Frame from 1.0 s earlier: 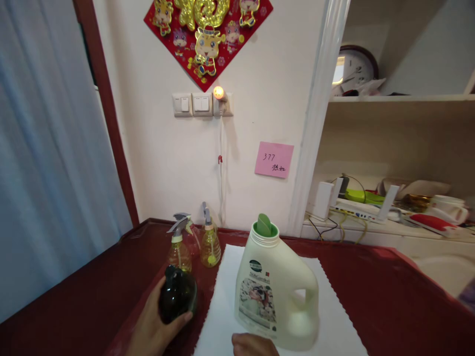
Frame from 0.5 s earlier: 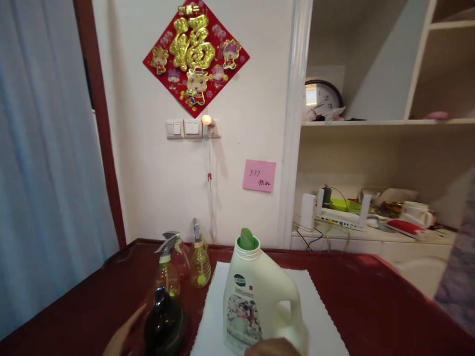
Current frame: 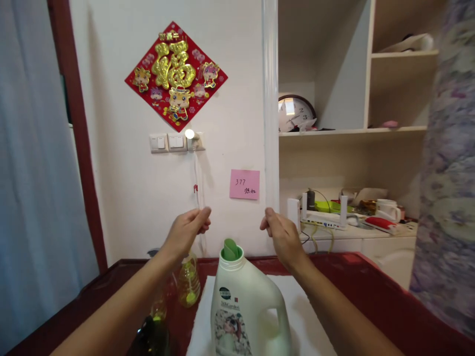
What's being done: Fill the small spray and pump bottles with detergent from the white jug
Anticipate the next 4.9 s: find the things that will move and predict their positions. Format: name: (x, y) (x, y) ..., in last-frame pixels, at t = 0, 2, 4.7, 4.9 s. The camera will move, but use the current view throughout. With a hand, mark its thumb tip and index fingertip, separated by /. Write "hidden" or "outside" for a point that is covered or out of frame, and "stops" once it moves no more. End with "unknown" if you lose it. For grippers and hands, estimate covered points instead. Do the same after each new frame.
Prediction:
dark green round bottle: (151, 341) outside outside outside
black pump head with tube: (146, 325) (147, 324) outside outside
white detergent jug: (246, 310) (246, 310) (252, 322) (273, 313)

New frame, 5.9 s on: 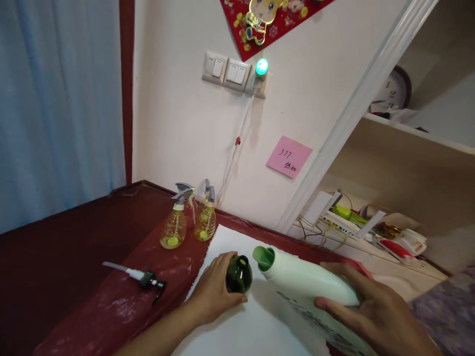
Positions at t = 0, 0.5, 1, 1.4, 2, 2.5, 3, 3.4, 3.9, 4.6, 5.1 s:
white detergent jug: (327, 300) (333, 297) (336, 294) (336, 292) (335, 289) stops
right hand: (319, 296)/(319, 271) (312, 295)/(312, 267) (310, 292)/(311, 265) (310, 291)/(311, 265) (306, 287)/(309, 263) (307, 287)/(307, 262) (307, 286)/(309, 263) (308, 286)/(309, 263) (308, 287)/(309, 262) (310, 288)/(311, 260) (312, 289)/(312, 261)

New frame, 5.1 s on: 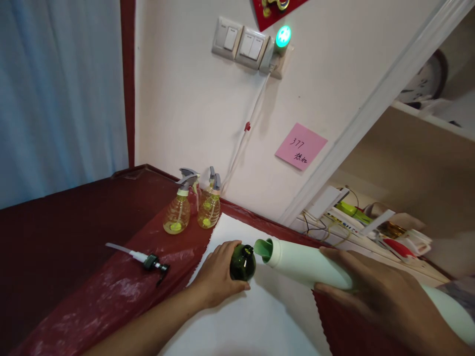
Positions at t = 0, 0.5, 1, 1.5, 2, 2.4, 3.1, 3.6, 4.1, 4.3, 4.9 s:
white detergent jug: (347, 283) (349, 282) (352, 282) (352, 282) (354, 281) (355, 282) stops
right hand: (322, 284)/(323, 254) (326, 283)/(325, 254) (327, 283)/(326, 255) (324, 283)/(325, 255) (328, 284)/(327, 256) (329, 285)/(329, 256) stops

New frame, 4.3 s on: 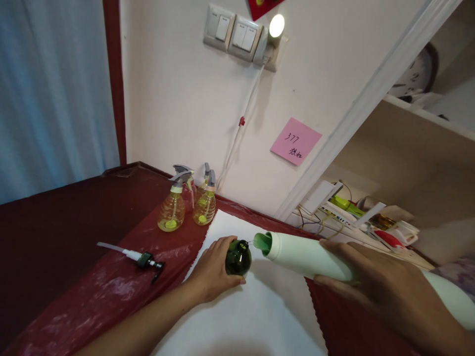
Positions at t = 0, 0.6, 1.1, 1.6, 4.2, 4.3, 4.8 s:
black pump head with tube: (144, 260) (144, 260) (144, 260) (144, 260) (274, 234) (297, 237) (280, 233)
white detergent jug: (347, 271) (348, 271) (345, 273) (326, 276) (299, 244) stops
right hand: (321, 276)/(323, 249) (324, 278)/(324, 250) (320, 278)/(321, 249) (326, 268)/(332, 249) (265, 244)/(263, 226) (292, 244)/(285, 229) (281, 240)/(273, 236)

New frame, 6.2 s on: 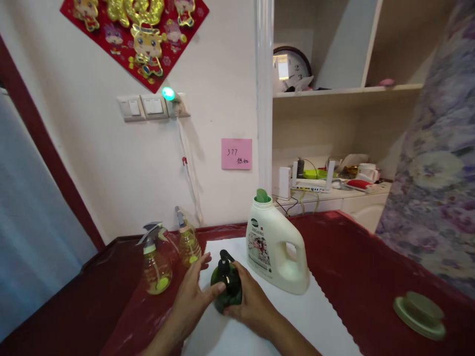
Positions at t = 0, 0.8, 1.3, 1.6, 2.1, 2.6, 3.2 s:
left hand: (220, 280)/(209, 254) (226, 262)/(224, 255) (229, 263)/(221, 252) (229, 264)/(221, 255) (225, 266)/(219, 255) (227, 265)/(221, 256) (229, 264)/(224, 258)

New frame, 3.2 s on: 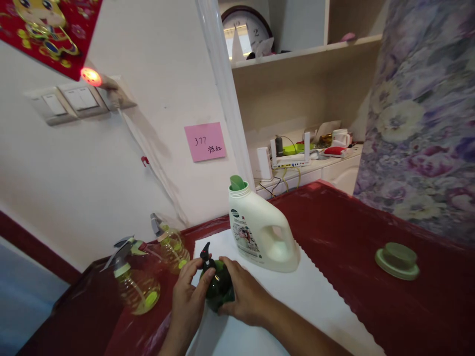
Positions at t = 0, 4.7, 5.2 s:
dark green round bottle: (219, 285) (303, 214) (303, 214)
black pump head with tube: (207, 259) (303, 194) (303, 194)
yellow ribbed spray bottle: (138, 290) (232, 326) (234, 320)
gray trigger spray head: (119, 257) (179, 294) (101, 327)
left hand: (212, 268)/(208, 261) (186, 304)/(191, 286) (134, 311)/(137, 296)
right hand: (220, 321)/(219, 258) outside/(228, 294) outside/(232, 288)

